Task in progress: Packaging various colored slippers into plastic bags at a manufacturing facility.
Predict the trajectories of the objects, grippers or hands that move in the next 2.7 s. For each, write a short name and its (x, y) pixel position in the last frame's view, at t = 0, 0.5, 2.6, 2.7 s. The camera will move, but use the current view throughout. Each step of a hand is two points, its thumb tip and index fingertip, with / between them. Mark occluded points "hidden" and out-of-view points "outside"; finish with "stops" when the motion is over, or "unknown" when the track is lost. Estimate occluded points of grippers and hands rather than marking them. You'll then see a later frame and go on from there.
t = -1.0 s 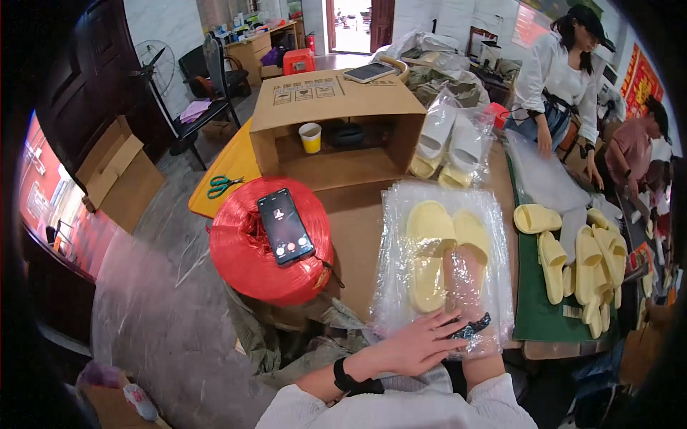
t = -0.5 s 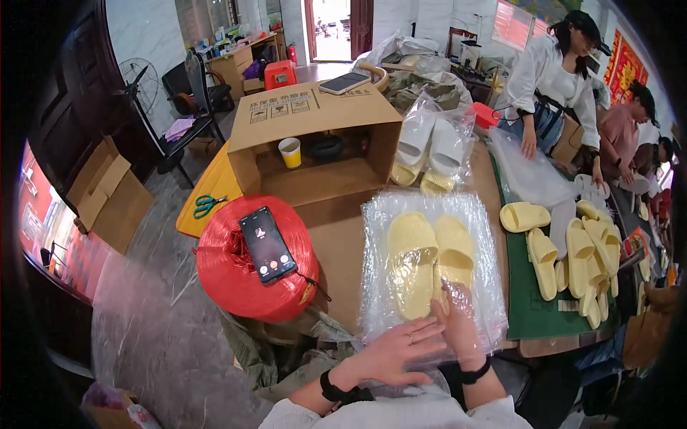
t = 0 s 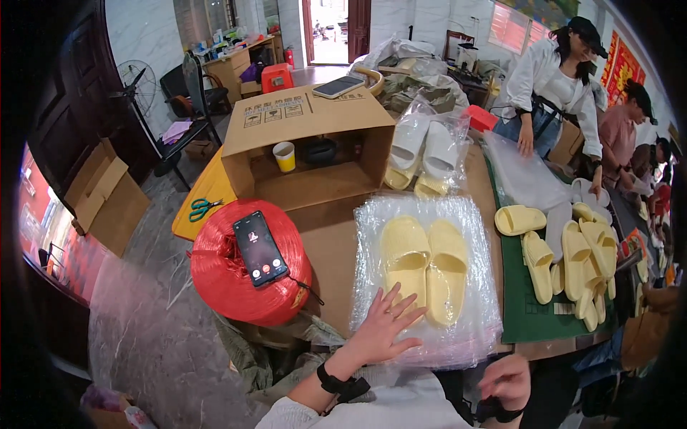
left hand: (419, 342)/(424, 308) (401, 332)/(402, 316) (390, 333)/(387, 312) (390, 333)/(388, 312)
right hand: (492, 390)/(482, 382) (464, 311)/(482, 293) (552, 405)/(568, 387) (551, 412)/(565, 397)

